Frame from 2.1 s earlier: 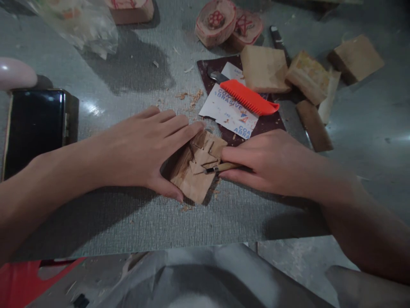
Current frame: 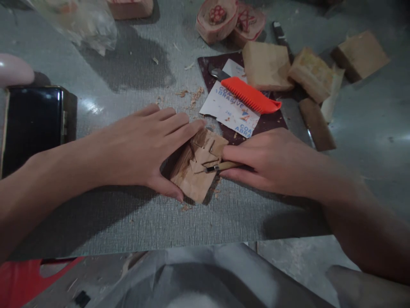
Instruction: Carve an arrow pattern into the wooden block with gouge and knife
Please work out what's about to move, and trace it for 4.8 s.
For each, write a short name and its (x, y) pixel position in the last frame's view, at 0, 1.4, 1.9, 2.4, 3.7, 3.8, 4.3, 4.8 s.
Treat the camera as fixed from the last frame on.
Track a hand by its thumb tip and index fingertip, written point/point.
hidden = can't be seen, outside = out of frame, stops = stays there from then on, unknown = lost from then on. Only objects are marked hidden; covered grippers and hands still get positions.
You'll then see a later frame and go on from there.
right hand: (220, 168)/(230, 168) (221, 167)/(225, 166) (220, 169)/(230, 169) (220, 169)/(238, 173) (225, 167)/(246, 172) (227, 165)/(248, 171) (227, 165)/(251, 175) (223, 173)/(245, 181)

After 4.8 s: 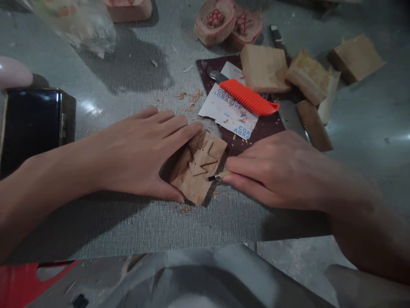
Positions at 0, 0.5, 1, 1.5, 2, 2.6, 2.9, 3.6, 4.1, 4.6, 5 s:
wooden block with carved arrow: (197, 168) (196, 168) (196, 167) (196, 168) (196, 168) (195, 167) (195, 162) (190, 144) (168, 97) (133, 56) (67, 18)
wooden-handled carving gouge: (227, 175) (223, 178) (224, 181) (224, 182) (224, 181) (226, 184) (227, 178) (227, 160) (236, 140) (291, 93) (291, 93)
orange-handled knife: (245, 95) (245, 95) (245, 95) (245, 95) (245, 95) (245, 95) (245, 95) (245, 95) (245, 95) (243, 97) (221, 146)
left hand: (188, 202)/(204, 136) (185, 202)/(204, 136) (184, 198)/(200, 132) (183, 196)/(201, 130) (185, 200)/(200, 130) (186, 202)/(201, 135) (188, 195)/(194, 130) (191, 183)/(181, 130) (177, 115)/(146, 44) (146, 71)/(128, 67) (114, 50)/(82, 42)
right hand: (222, 175)/(244, 182) (220, 178)/(243, 187) (218, 180)/(241, 188) (221, 182)/(247, 189) (220, 182)/(244, 190) (225, 183)/(252, 192) (226, 178)/(250, 189) (221, 156)/(241, 170) (238, 117)/(238, 125) (248, 123)/(240, 119) (231, 151)/(233, 152)

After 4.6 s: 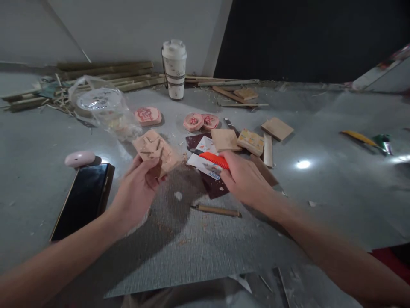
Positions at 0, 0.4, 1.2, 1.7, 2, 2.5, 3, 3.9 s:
wooden block with carved arrow: (156, 151) (133, 144) (169, 164) (172, 165) (173, 164) (174, 163) (167, 165) (171, 164)
orange-handled knife: (213, 158) (204, 189) (216, 180) (211, 187) (211, 187) (210, 186) (211, 183) (210, 186)
left hand: (161, 157)/(152, 155) (148, 150)/(135, 149) (190, 186)/(170, 157) (194, 188)/(161, 138) unknown
right hand: (221, 172)/(216, 169) (213, 192)/(215, 192) (206, 185)/(215, 183) (205, 191)/(215, 192) (205, 190)/(214, 192) (204, 189)/(214, 190) (204, 185)/(215, 186) (205, 188)/(215, 190)

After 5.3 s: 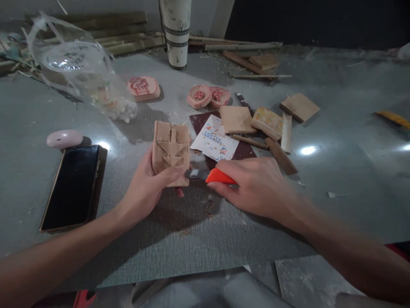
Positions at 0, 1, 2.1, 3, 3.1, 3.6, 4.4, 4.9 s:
orange-handled knife: (218, 176) (220, 171) (221, 171) (220, 172) (220, 173) (217, 176) (218, 174) (224, 170)
left hand: (192, 171)/(176, 148) (198, 176)/(179, 158) (193, 170)/(176, 148) (195, 175)/(176, 141) (196, 179)/(178, 143) (200, 179)/(178, 143) (197, 171)/(177, 148) (197, 175)/(177, 147)

